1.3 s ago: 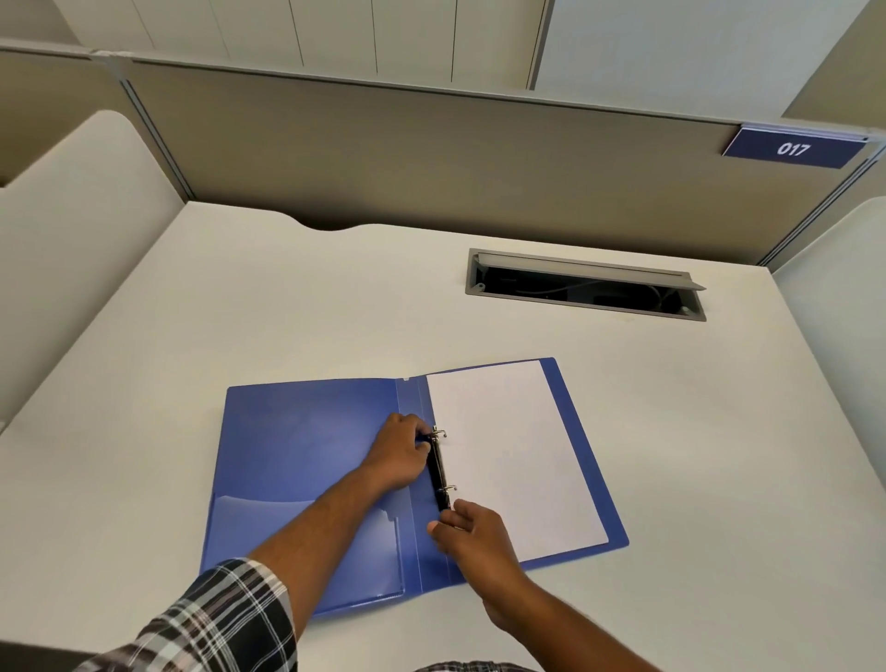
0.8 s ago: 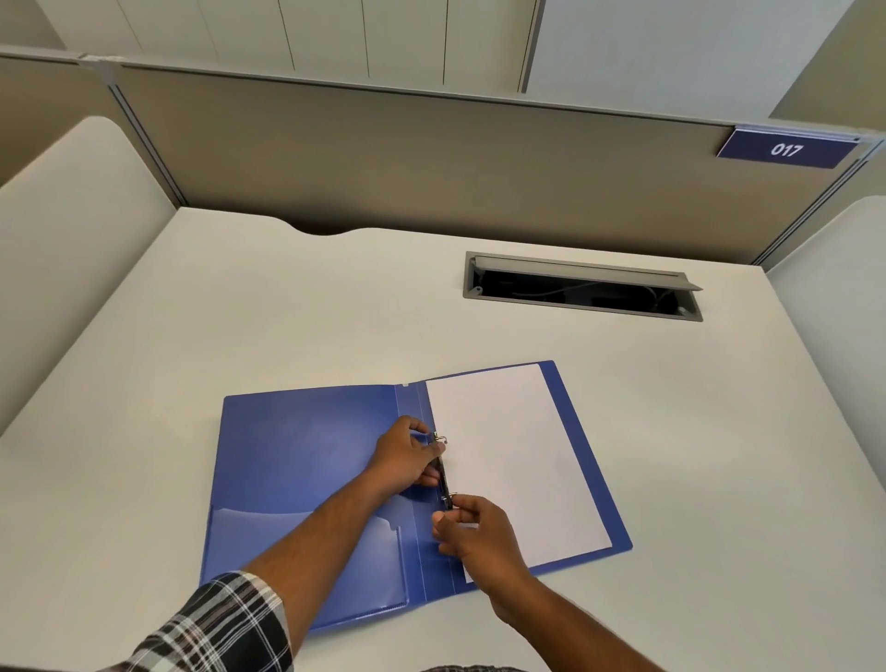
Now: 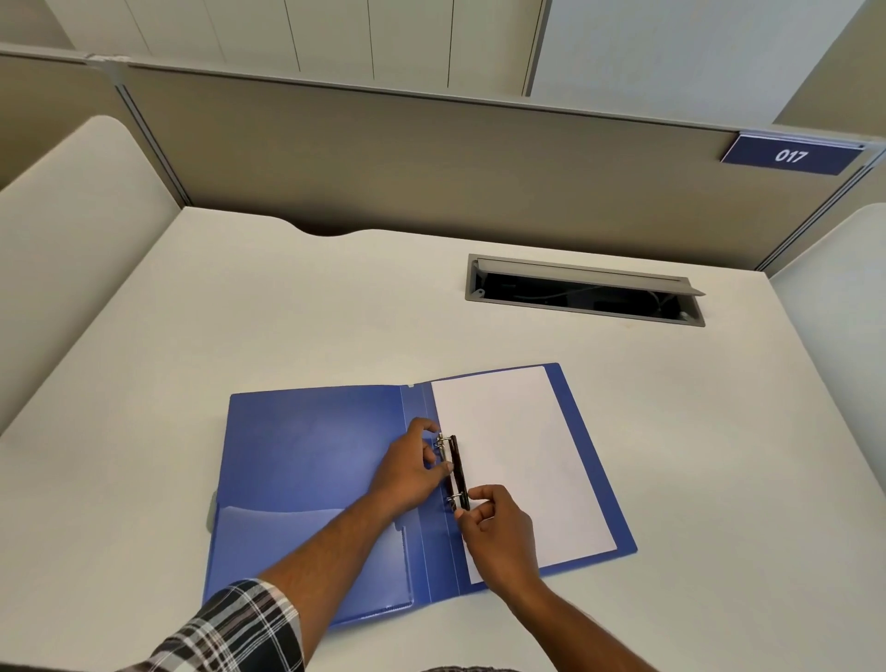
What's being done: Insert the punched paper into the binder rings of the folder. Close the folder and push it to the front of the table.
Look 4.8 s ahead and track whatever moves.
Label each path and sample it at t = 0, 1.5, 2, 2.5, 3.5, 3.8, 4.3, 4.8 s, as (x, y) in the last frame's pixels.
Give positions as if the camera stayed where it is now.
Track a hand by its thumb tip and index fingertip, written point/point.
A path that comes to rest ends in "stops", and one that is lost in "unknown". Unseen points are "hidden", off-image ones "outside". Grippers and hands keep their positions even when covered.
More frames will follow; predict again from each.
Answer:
left hand: (451, 463)/(443, 432) (438, 456)/(449, 419) (431, 455)/(449, 421) (427, 455)/(449, 421) (402, 514)/(407, 482) (337, 512)/(315, 477) (287, 513)/(223, 504) (301, 476)/(228, 457)
right hand: (457, 507)/(469, 494) (465, 513)/(456, 464) (472, 512)/(458, 466) (475, 523)/(463, 471) (538, 492)/(547, 468) (546, 487)/(581, 459) (556, 490)/(593, 466) (570, 463)/(595, 478)

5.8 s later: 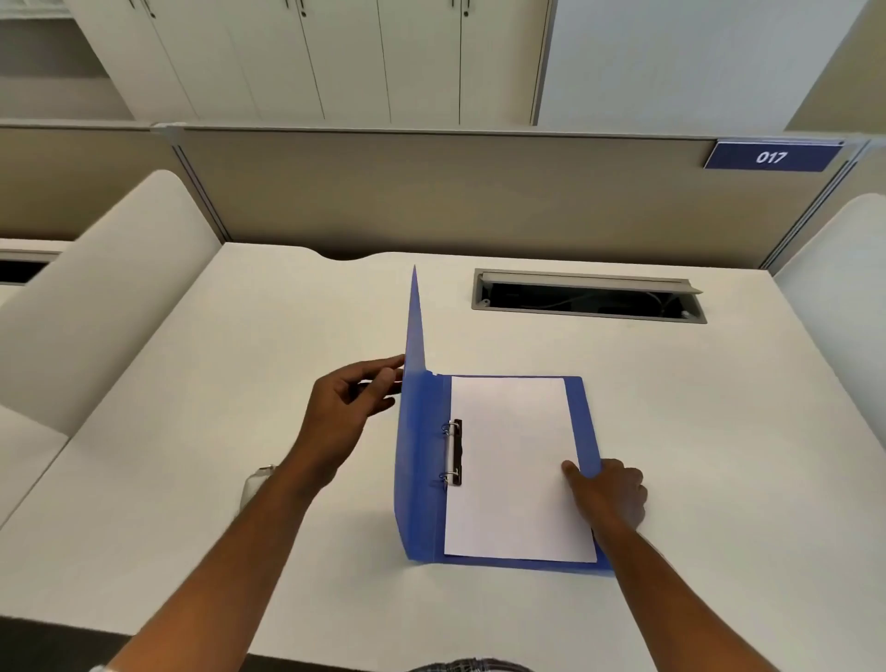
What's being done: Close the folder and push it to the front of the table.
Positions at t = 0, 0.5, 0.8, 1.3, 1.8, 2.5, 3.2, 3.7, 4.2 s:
blue ring binder folder: (485, 460) (519, 458) (525, 459) (522, 465) (514, 465) (473, 455) (414, 402) (371, 343) (363, 318)
left hand: (391, 373)/(403, 362) (460, 473)/(460, 433) (469, 475)/(467, 434) (475, 481)/(473, 440) (465, 463)/(421, 439) (421, 405)/(404, 423) (362, 369)/(351, 384) (321, 322)/(313, 323) (325, 305)/(309, 298)
right hand: (570, 464)/(596, 475) (600, 461)/(604, 494) (621, 440)/(595, 481) (569, 458)/(589, 486) (562, 468)/(582, 465) (524, 449)/(535, 444) (459, 389)/(471, 390) (416, 336)/(415, 331) (403, 310)/(420, 306)

